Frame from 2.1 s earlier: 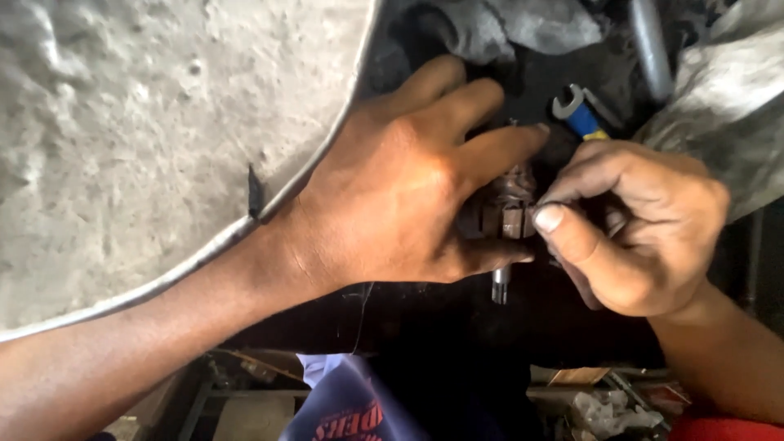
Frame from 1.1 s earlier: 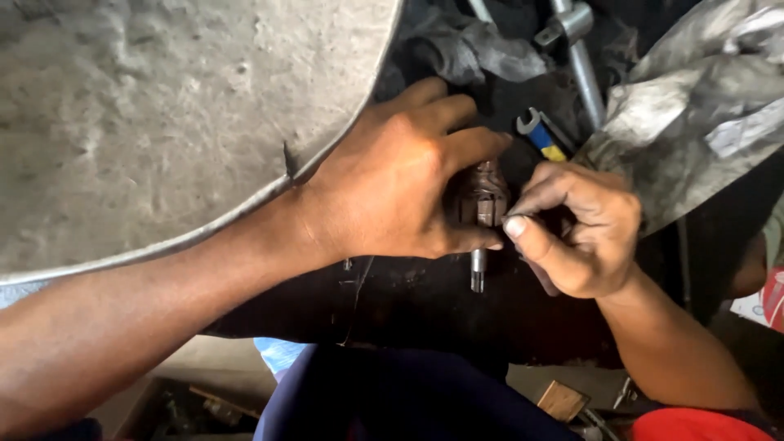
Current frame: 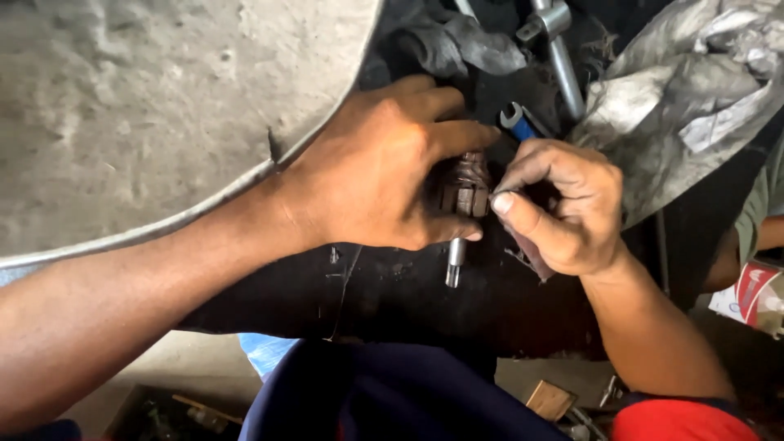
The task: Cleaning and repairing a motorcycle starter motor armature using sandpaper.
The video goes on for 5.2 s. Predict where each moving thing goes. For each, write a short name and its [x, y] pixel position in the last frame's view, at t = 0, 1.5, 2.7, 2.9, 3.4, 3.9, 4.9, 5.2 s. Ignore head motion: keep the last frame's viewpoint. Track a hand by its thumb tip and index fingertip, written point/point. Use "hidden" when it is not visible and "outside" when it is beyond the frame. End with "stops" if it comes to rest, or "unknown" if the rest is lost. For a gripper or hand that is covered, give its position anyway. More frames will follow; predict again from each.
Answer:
starter motor armature: [466, 200] [447, 204] [444, 204] [447, 204] [440, 198] [444, 199] stops
folded reddish sandpaper strip: [524, 245] [499, 242] hidden hidden [506, 233] [499, 246] [500, 255] [503, 253]
left hand: [465, 229]/[482, 132] [442, 238]/[474, 152] [435, 236]/[460, 153] [435, 231]/[460, 152] [425, 227]/[460, 139] [437, 228]/[456, 145] stops
right hand: [503, 187]/[509, 192] [479, 203]/[485, 194] [469, 211]/[475, 205] [468, 212]/[472, 204] [502, 183]/[496, 189] [489, 197]/[489, 202] [487, 200]/[493, 206] [485, 202]/[490, 208]

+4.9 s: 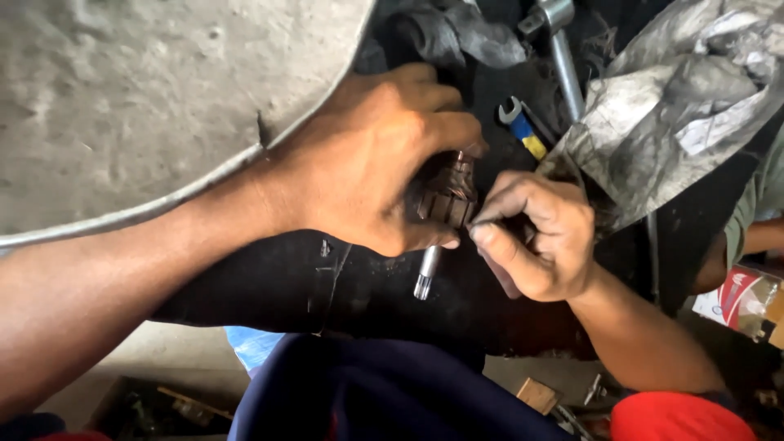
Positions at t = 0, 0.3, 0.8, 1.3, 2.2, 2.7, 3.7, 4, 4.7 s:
starter motor armature: [446, 206] [448, 204] [444, 201] [444, 199] [450, 199] [453, 201] [458, 198] [457, 196] [453, 191]
folded reddish sandpaper strip: [497, 265] [501, 263] [499, 251] [499, 237] [502, 225] [507, 252] [504, 257] [510, 242] [499, 242]
left hand: [439, 237]/[459, 150] [441, 235]/[458, 148] [443, 235]/[461, 146] [441, 230]/[457, 147] [439, 227]/[470, 142] [438, 230]/[467, 148] [441, 222]/[480, 139] [438, 221]/[471, 143] [434, 215]/[465, 139]
right hand: [487, 209]/[492, 215] [485, 210]/[489, 217] [489, 201]/[493, 206] [489, 204]/[494, 200] [487, 211]/[490, 203] [488, 216]/[489, 211] [487, 208]/[476, 208] stops

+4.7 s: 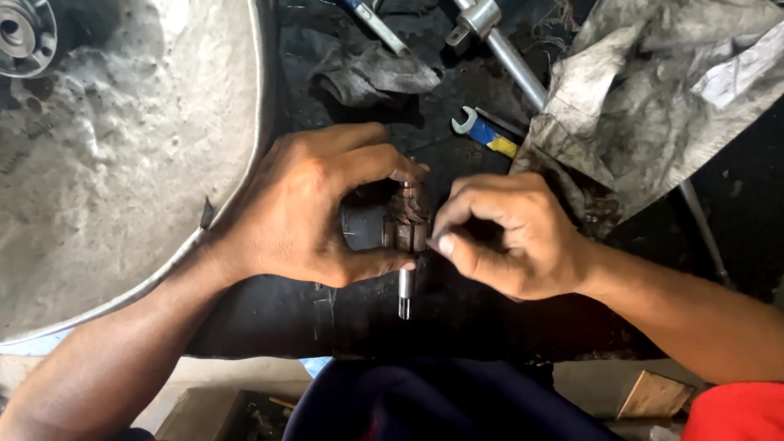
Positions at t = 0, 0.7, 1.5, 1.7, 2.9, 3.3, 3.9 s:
folded reddish sandpaper strip: [475, 272] [468, 274] [478, 283] [476, 285] [468, 268] [472, 290] [468, 297]
right hand: [448, 240]/[447, 240] [444, 245]/[447, 240] [449, 237]/[452, 237] [450, 241]/[452, 242] [446, 241]/[449, 238] [444, 242]/[452, 236] [439, 258]/[442, 249]

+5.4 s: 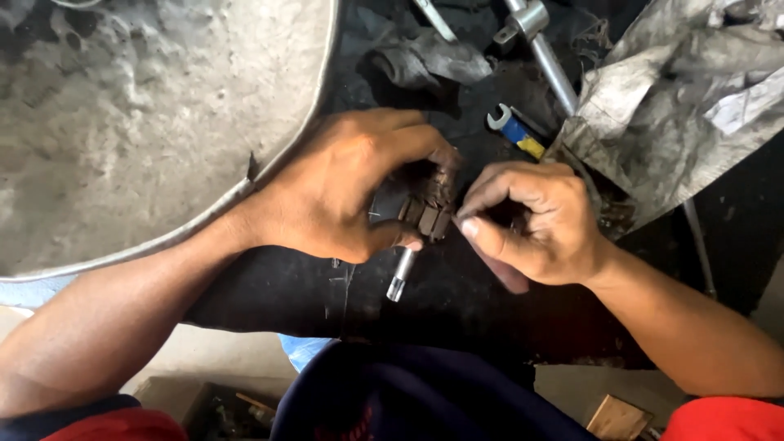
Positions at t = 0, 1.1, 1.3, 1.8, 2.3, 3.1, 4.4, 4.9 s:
starter motor armature: [425, 216] [412, 291] [431, 303] [439, 298] stops
folded reddish sandpaper strip: [495, 261] [500, 314] [499, 320] [509, 318] [510, 320] [507, 323] [508, 324] [517, 327]
left hand: [414, 244]/[444, 167] [429, 313]/[391, 233] [450, 332]/[403, 258] [462, 319]/[406, 243] [455, 321]/[408, 239] [456, 326]/[419, 241] stops
right hand: [471, 217]/[475, 213] [467, 274]/[468, 277] [474, 272]/[476, 274] [479, 275]/[487, 271] [476, 285]/[486, 278] [474, 289]/[488, 281] stops

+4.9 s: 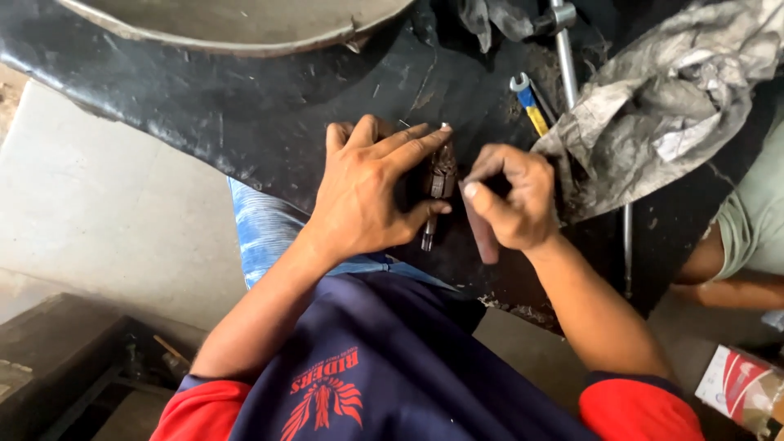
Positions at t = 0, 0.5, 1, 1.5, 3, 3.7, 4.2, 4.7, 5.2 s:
left hand: [440, 214]/[448, 125] [442, 214]/[447, 126] [442, 216]/[446, 127] [442, 217]/[445, 130] [441, 219]/[446, 131] [431, 222]/[468, 153] [425, 215]/[441, 133] stops
right hand: [465, 192]/[472, 194] [465, 192]/[473, 194] [468, 191]/[475, 192] [465, 189]/[473, 191] [469, 184]/[477, 186] [482, 198]/[484, 202] [480, 181]/[473, 187] [460, 188]/[462, 196] [462, 191]/[469, 196]

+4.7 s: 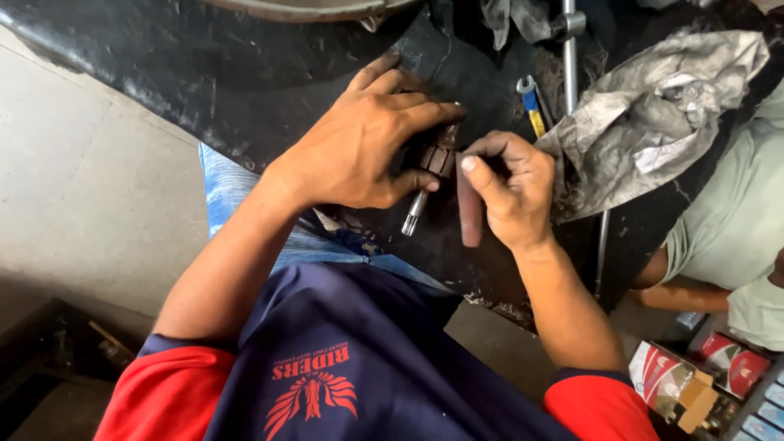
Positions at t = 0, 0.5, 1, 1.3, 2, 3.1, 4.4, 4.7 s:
right hand: [466, 164]/[465, 173] [465, 169]/[470, 175] [466, 168]/[473, 172] [466, 171]/[472, 172] [467, 175]/[472, 176] [465, 165]/[472, 171] [469, 157]/[478, 162] [467, 162]/[475, 164]

